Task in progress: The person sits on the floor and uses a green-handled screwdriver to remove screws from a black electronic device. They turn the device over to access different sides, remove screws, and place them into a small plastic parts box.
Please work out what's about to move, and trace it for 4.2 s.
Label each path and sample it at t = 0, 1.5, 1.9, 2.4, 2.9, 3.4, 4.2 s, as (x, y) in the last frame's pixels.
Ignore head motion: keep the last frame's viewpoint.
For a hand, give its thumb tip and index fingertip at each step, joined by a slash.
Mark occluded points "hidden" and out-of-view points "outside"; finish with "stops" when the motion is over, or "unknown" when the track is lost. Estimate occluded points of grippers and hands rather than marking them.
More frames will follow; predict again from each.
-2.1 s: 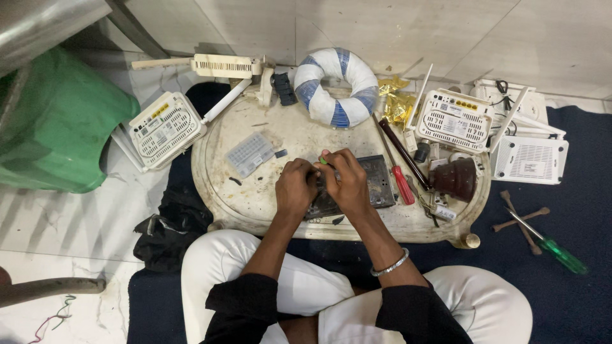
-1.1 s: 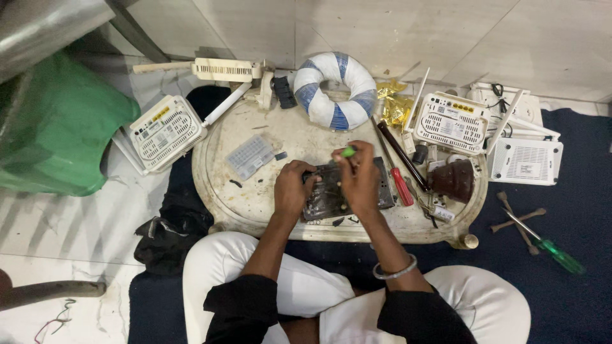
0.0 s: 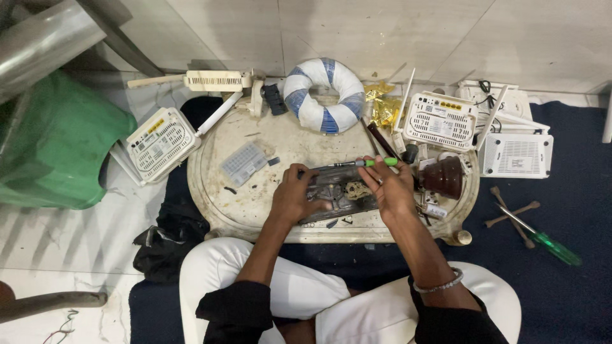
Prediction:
black electronic device: (340, 190) (339, 191) (340, 189) (341, 188) (335, 169) (339, 162) (337, 172)
small lime-green screwdriver: (367, 163) (375, 164) (372, 170) (375, 172) (377, 176) (375, 168) (391, 152)
left hand: (328, 211)/(315, 175) (309, 172)/(312, 173) (327, 230)/(322, 171) (320, 220)/(322, 174) (315, 173)/(310, 164) (325, 183)/(311, 154) (312, 176)/(310, 155)
right hand: (378, 157)/(383, 158) (377, 158)/(381, 155) (377, 159)/(378, 153) (378, 158)/(377, 152) (383, 158)/(385, 149) (352, 175)/(365, 155) (386, 147)/(390, 143)

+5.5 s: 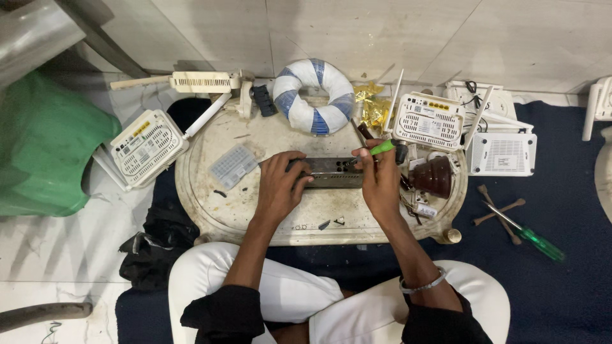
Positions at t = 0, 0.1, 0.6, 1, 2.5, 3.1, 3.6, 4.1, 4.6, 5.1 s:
black electronic device: (329, 172) (328, 172) (326, 173) (326, 173) (326, 173) (323, 173) (330, 169) (324, 160) (329, 144) (338, 162)
small lime-green screwdriver: (372, 152) (370, 153) (357, 155) (357, 155) (390, 151) (394, 169) (394, 166) (397, 164) (403, 153) (394, 161)
left hand: (311, 178)/(307, 171) (312, 178)/(306, 171) (311, 179)/(305, 169) (310, 180)/(305, 169) (312, 184)/(299, 156) (290, 164)/(285, 160) (276, 161)/(283, 157) (267, 166)/(275, 148) (296, 171)/(278, 141) (316, 180)/(295, 156)
right hand: (364, 151)/(367, 142) (361, 151)/(365, 145) (347, 161)/(351, 150) (348, 163)/(348, 151) (374, 155)/(377, 141) (382, 162)/(375, 174) (383, 160)/(377, 162) (377, 154)/(381, 160) (382, 151)/(383, 141) (393, 149)/(382, 154)

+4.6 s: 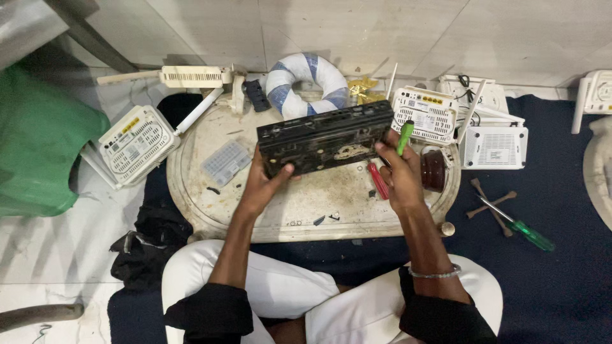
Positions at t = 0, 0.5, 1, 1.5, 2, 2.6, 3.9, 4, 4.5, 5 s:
black electronic device: (326, 140) (336, 158) (333, 159) (341, 171) (336, 160) (341, 160) (321, 155) (326, 159) (335, 157) (321, 153)
small lime-green screwdriver: (401, 149) (391, 157) (388, 158) (404, 162) (396, 157) (400, 161) (381, 152) (387, 155) (399, 150) (387, 153)
left hand: (293, 167)/(275, 137) (313, 176)/(292, 152) (313, 178)/(284, 151) (312, 187)/(289, 168) (317, 179)/(291, 156) (318, 182)/(293, 157) (300, 174)/(274, 155) (306, 179)/(280, 157) (285, 163)/(247, 144) (289, 161)/(290, 148)
right hand: (379, 147)/(380, 136) (391, 145)/(379, 150) (381, 150)/(373, 158) (394, 157)/(385, 147) (385, 153)/(382, 158) (388, 151)/(385, 170) (371, 145)/(368, 138) (372, 150)/(384, 136) (371, 150)/(380, 147) (346, 170)/(361, 144)

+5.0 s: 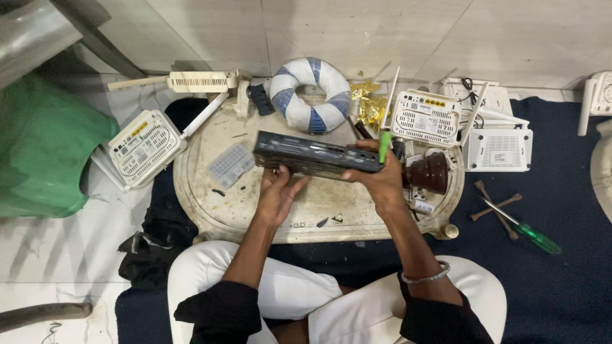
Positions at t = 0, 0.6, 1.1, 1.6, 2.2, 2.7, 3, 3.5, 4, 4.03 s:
black electronic device: (318, 157) (326, 152) (346, 174) (318, 157) (337, 175) (321, 152) (313, 150) (317, 153) stops
small lime-green screwdriver: (383, 156) (399, 156) (404, 163) (390, 163) (383, 166) (391, 154) (376, 152) (374, 157) stops
left hand: (287, 166)/(289, 152) (295, 169)/(292, 156) (328, 191)/(317, 164) (296, 172)/(295, 163) (329, 191)/(311, 163) (297, 162)/(278, 150) (295, 158)/(278, 152) (308, 163)/(283, 150) (306, 161)/(277, 147) (306, 162)/(277, 147)
right hand: (343, 173)/(357, 148) (366, 157)/(374, 143) (393, 143)/(377, 152) (370, 150)/(375, 141) (383, 165)/(374, 167) (392, 146)/(381, 156) (373, 147)/(370, 153) (363, 154)/(364, 158) (359, 157)/(361, 165) (359, 157)/(361, 164)

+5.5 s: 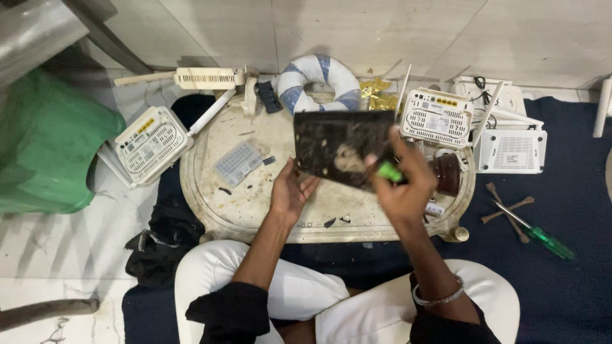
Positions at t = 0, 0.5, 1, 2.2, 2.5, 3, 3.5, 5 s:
black electronic device: (346, 148) (367, 149) (356, 132) (340, 153) (342, 143) (336, 154) (319, 141) (331, 166)
small lime-green screwdriver: (387, 172) (441, 146) (428, 151) (407, 161) (413, 150) (397, 171) (394, 159) (358, 170)
left hand: (290, 160)/(302, 158) (302, 163)/(307, 152) (301, 158)/(292, 140) (319, 171)/(275, 137) (312, 168)/(289, 147) (313, 171)/(300, 154) (298, 160)/(269, 146) (309, 180)/(283, 176)
right hand: (372, 158)/(393, 130) (423, 142)/(422, 149) (401, 149)/(418, 128) (381, 174)/(391, 150) (403, 145)/(400, 143) (391, 151)/(390, 165) (386, 157)/(384, 153) (344, 175)/(343, 168)

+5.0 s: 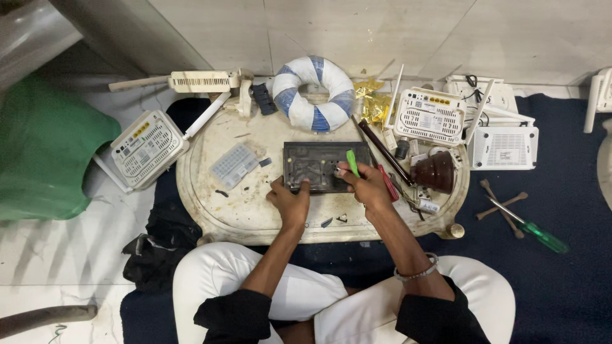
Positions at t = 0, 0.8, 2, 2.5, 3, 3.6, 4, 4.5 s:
small lime-green screwdriver: (355, 170) (370, 164) (357, 163) (356, 164) (361, 161) (360, 163) (359, 164) (355, 165)
left hand: (307, 180)/(280, 177) (303, 166)/(308, 167) (319, 170)/(319, 164) (320, 171)/(320, 167) (311, 167)/(312, 166) (284, 179)/(276, 175) (271, 187)/(270, 182) (271, 184)/(266, 174)
right hand: (341, 175)/(340, 168) (371, 157)/(349, 164) (346, 167)/(346, 161) (342, 167)/(343, 163) (346, 163)/(348, 159) (354, 171)/(346, 168) (351, 169)/(345, 166) (344, 173)/(339, 170)

